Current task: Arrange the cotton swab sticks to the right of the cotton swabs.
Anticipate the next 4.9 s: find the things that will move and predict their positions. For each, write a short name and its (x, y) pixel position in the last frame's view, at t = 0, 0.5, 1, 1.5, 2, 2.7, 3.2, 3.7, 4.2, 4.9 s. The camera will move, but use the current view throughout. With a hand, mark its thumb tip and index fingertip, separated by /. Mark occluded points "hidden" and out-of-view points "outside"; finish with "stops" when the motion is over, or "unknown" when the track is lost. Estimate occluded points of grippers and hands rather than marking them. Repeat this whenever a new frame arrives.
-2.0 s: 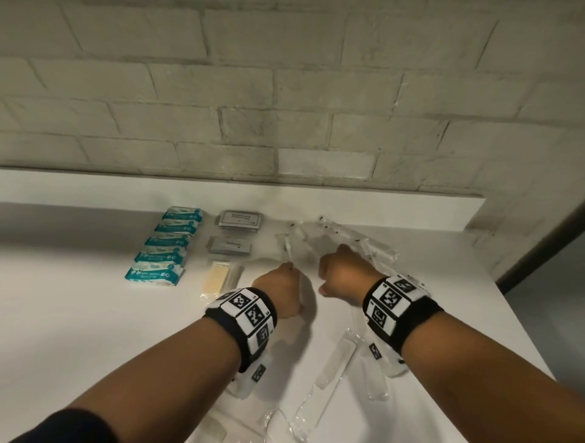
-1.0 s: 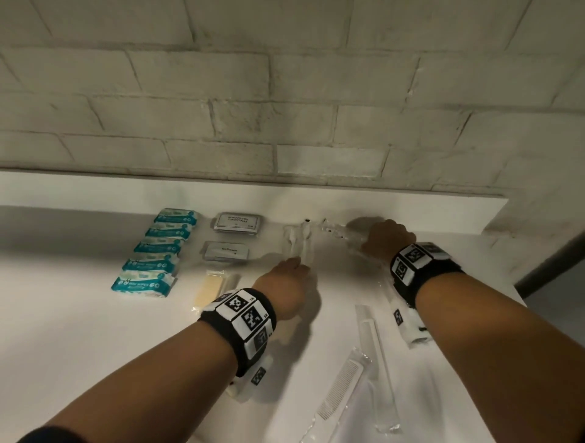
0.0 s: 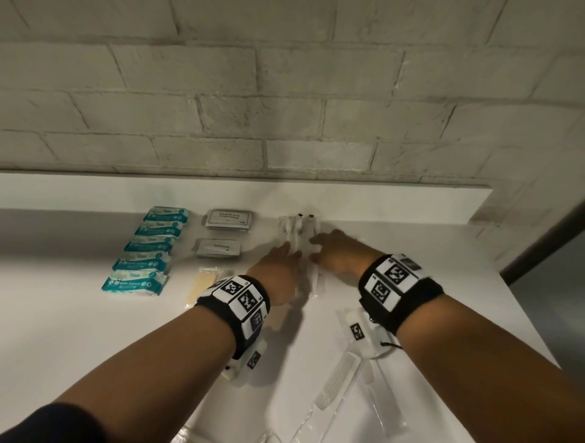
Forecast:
wrapped cotton swab stick: hidden (383, 267) (330, 261) (330, 257) (343, 254) (329, 251) stops
wrapped cotton swab stick: hidden hidden hidden hidden hidden hidden (354, 258) (352, 256) (362, 258) (341, 257)
left hand: (290, 278)/(302, 250) (308, 283)/(317, 263) (307, 286)/(318, 261) (312, 286)/(318, 272) (308, 286)/(317, 262) (313, 285)/(330, 260) (313, 282)/(334, 260) (331, 285)/(343, 262) (334, 288)/(339, 262) (331, 286)/(328, 255)
right hand: (309, 255)/(311, 243) (382, 278)/(388, 276) (326, 260)/(334, 255) (317, 277)/(336, 263) (361, 266)/(352, 253) (374, 252)/(374, 245) (392, 258)/(364, 251) (348, 255)/(347, 248) (377, 253)/(372, 249) (357, 260)/(348, 257)

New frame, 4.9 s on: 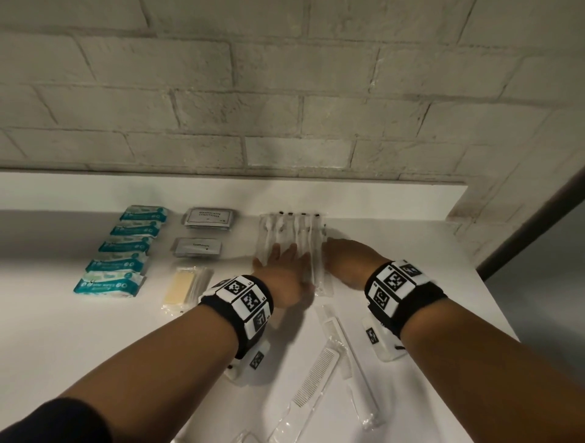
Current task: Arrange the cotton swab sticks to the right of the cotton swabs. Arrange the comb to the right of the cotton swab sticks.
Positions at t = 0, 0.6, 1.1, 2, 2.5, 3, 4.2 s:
white comb in clear wrapper: (309, 388) (309, 388) (310, 344) (204, 423) (216, 429) (357, 339) (372, 273)
white comb in clear wrapper: (350, 365) (350, 365) (347, 342) (318, 387) (423, 383) (432, 370) (432, 370)
white comb in clear wrapper: hidden outside outside outside outside (329, 348) (426, 397)
white comb in clear wrapper: hidden outside outside outside outside (441, 388) (413, 277)
left hand: (311, 283)/(309, 253) (322, 319)/(308, 310) (300, 385)/(290, 367) outside outside/(199, 434) (359, 360)/(355, 351) (380, 265)/(372, 239)
right hand: (337, 257)/(329, 254) (346, 297)/(343, 276) (365, 373)/(363, 355) outside/(338, 440) (423, 437)/(444, 430) (413, 357)/(425, 343) (430, 292)/(421, 277)

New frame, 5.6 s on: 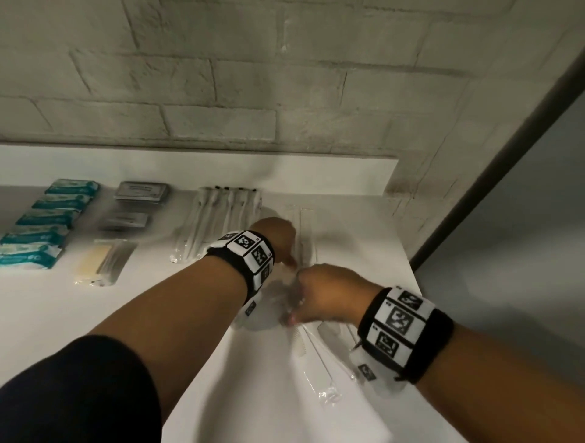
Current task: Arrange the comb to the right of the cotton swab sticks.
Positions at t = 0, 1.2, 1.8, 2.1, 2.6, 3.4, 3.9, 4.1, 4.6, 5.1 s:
white comb in clear wrapper: (336, 347) (336, 347) (336, 347) (341, 317) (362, 253) (362, 239) (379, 225) stops
white comb in clear wrapper: (313, 361) (313, 361) (313, 361) (313, 361) (313, 361) (313, 361) (326, 337) (341, 279) (379, 238) (386, 241)
left hand: (296, 266)/(284, 242) (312, 258)/(305, 240) (315, 258)/(305, 241) (315, 258)/(305, 237) (334, 254)/(331, 227) (338, 263)/(330, 240) (328, 245)/(328, 235) (329, 245)/(327, 238) (333, 242)/(333, 233) (361, 254)/(350, 239)
right hand: (285, 322)/(297, 301) (342, 261)/(332, 231) (326, 268)/(337, 253) (328, 314)/(333, 291) (369, 265)/(361, 243) (357, 245)/(357, 225) (307, 330)/(321, 290) (349, 307)/(350, 289) (380, 239)/(379, 217) (386, 256)/(375, 230)

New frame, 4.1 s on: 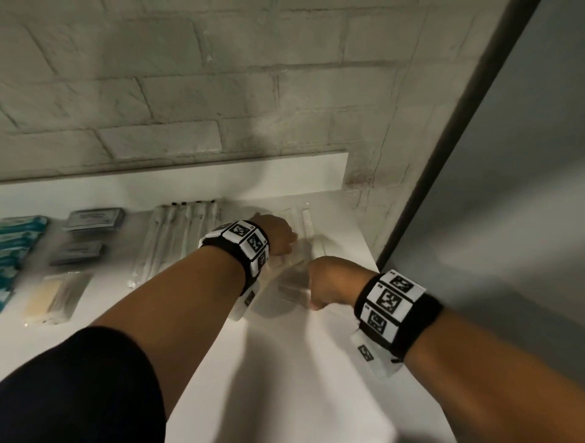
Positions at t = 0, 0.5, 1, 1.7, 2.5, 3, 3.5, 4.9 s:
white comb in clear wrapper: (302, 279) (336, 232) (344, 235) (340, 234) (333, 219) stops
left hand: (289, 246)/(289, 239) (293, 242)/(295, 233) (323, 250)/(312, 237) (314, 242)/(308, 223) (292, 242)/(286, 229) (281, 251)/(277, 237) (244, 257)/(253, 238) (292, 265)/(308, 244)
right hand: (314, 305)/(315, 287) (339, 233)/(337, 211) (347, 249)/(336, 224) (342, 238)/(333, 221) (319, 247)/(308, 232) (304, 258)/(297, 252) (282, 270)/(275, 258) (324, 255)/(321, 240)

